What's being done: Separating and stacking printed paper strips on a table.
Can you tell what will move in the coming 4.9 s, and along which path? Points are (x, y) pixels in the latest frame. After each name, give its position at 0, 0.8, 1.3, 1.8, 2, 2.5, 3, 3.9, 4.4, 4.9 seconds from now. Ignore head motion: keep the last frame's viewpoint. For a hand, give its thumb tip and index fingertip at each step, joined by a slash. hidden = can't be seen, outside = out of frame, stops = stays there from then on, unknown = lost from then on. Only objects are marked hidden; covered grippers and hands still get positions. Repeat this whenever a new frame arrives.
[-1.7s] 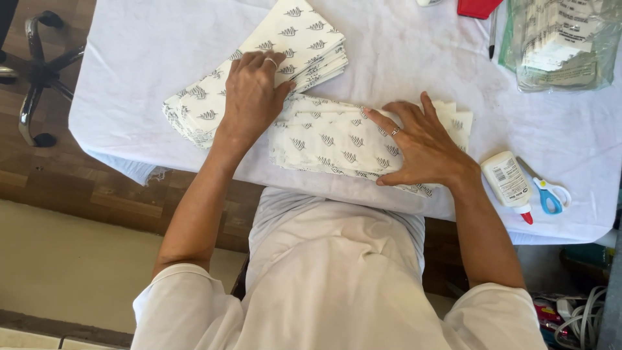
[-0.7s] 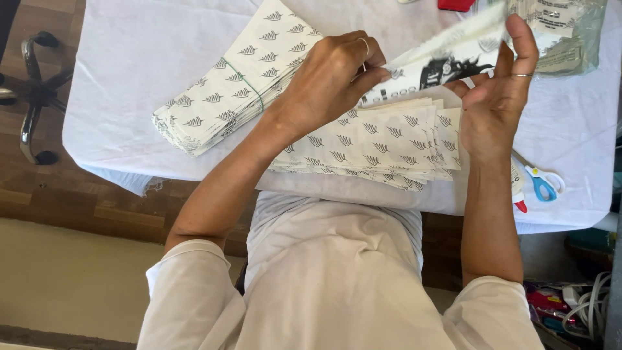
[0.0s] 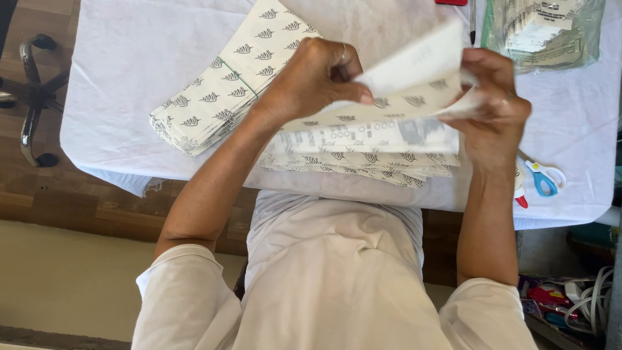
leaf-printed folded paper strip: (374, 122) (395, 123) (384, 117) (376, 112) (365, 138) (353, 132) (351, 133) hidden hidden hidden
leaf-printed folded paper strip: hidden hidden hidden hidden (262, 53) (250, 51) (340, 58) (464, 103) (479, 136) (429, 128)
left hand: (375, 100)/(346, 88) (318, 72)/(341, 108) (302, 134)/(325, 126) (271, 74)/(262, 58) (277, 77)/(263, 64) (266, 64)/(261, 78) (341, 51)/(338, 56) (355, 63)/(358, 73) (359, 134)/(361, 127) (344, 122)/(340, 118)
right hand: (445, 116)/(463, 114) (488, 89)/(507, 93) unknown

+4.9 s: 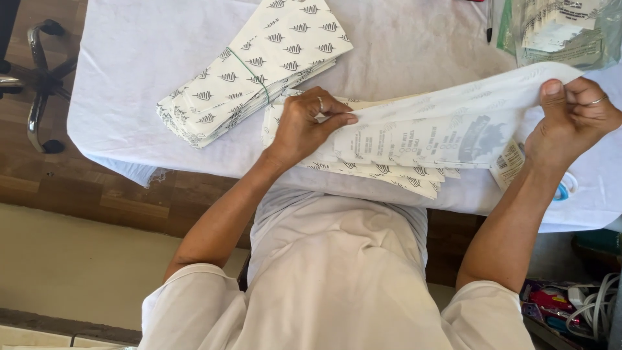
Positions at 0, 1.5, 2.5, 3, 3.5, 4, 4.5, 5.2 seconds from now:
leaf-printed folded paper strip: (442, 126) (354, 134) hidden hidden hidden hidden hidden hidden
leaf-printed folded paper strip: (255, 73) (270, 48) (415, 98) (484, 113) (444, 103) (522, 99) (406, 122) (368, 123)
left hand: (355, 118)/(351, 114) (275, 55)/(267, 70) (395, 91)/(377, 83) (343, 72)/(355, 79) (352, 123)/(320, 53) (295, 93)/(314, 90) (328, 140)/(329, 95) (279, 69)/(264, 37)
right hand: (546, 76)/(553, 90) (444, 137)/(427, 121) (465, 96)/(499, 103) (614, 92)/outside (538, 89)/(560, 122) (621, 106)/outside (489, 88)/(507, 102) (404, 132)/(406, 96)

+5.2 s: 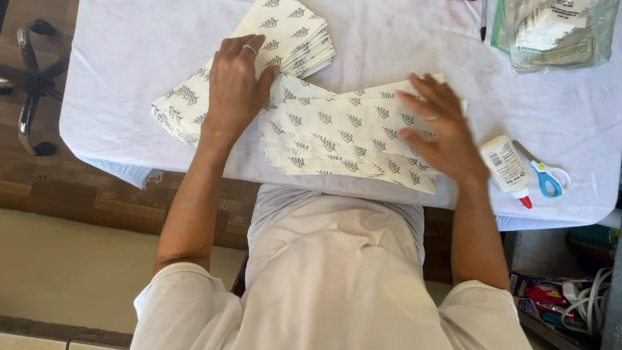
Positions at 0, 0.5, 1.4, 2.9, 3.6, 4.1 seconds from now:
leaf-printed folded paper strip: (258, 53) (253, 51) (394, 64) (443, 129) (500, 113) (441, 127)
left hand: (274, 68)/(259, 36) (274, 78)/(262, 62) (380, 63)/(373, 63) (415, 131)/(408, 114) (358, 114)/(364, 119) (363, 127)/(352, 120)
right hand: (399, 130)/(401, 95) (369, 189)/(358, 114) (476, 97)/(506, 35) (537, 92)/(555, 114) outside/(617, 117) (521, 87)/(536, 110)

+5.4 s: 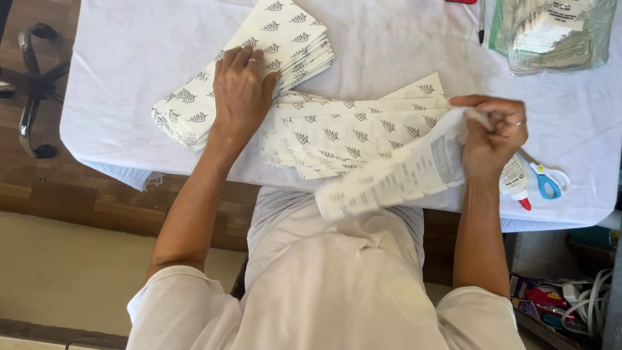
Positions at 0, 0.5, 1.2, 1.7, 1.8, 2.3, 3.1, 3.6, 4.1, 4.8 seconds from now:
leaf-printed folded paper strip: (398, 175) (406, 126) (358, 126) (364, 136) hidden hidden hidden hidden hidden hidden
leaf-printed folded paper strip: (258, 53) (258, 53) (278, 53) (409, 65) (430, 90) (440, 110) (428, 121) (519, 129) (371, 134) (370, 134)
leaf-printed folded paper strip: hidden hidden hidden hidden hidden hidden (252, 64) (252, 64) (252, 64) (260, 52)
left hand: (276, 75)/(258, 54) (276, 76)/(265, 61) (276, 45)/(277, 51) (368, 29)/(352, 44) (399, 48)/(385, 50) (383, 50)/(355, 45) (353, 115)/(346, 116) (292, 122)/(319, 117) (281, 78)/(263, 52) (277, 71)/(270, 73)
right hand: (468, 114)/(483, 112) (493, 84)/(492, 63) (434, 160)/(428, 155) (461, 121)/(477, 149) (615, 111)/(552, 80) (540, 104)/(575, 117) (521, 95)/(547, 106) (613, 108)/outside (443, 124)/(444, 124) (420, 142)/(426, 128)

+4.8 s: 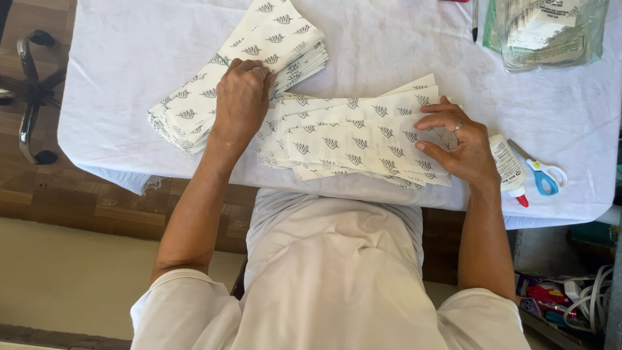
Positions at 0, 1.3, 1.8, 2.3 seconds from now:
leaf-printed folded paper strip: (248, 58) (402, 124) (394, 128) (393, 129)
left hand: (271, 75)/(264, 78) (393, 131)/(369, 109) (386, 111)/(339, 81) (397, 122)/(354, 99)
right hand: (415, 142)/(420, 129) (452, 124)/(487, 93) (474, 121)/(490, 116) (447, 112)/(468, 115)

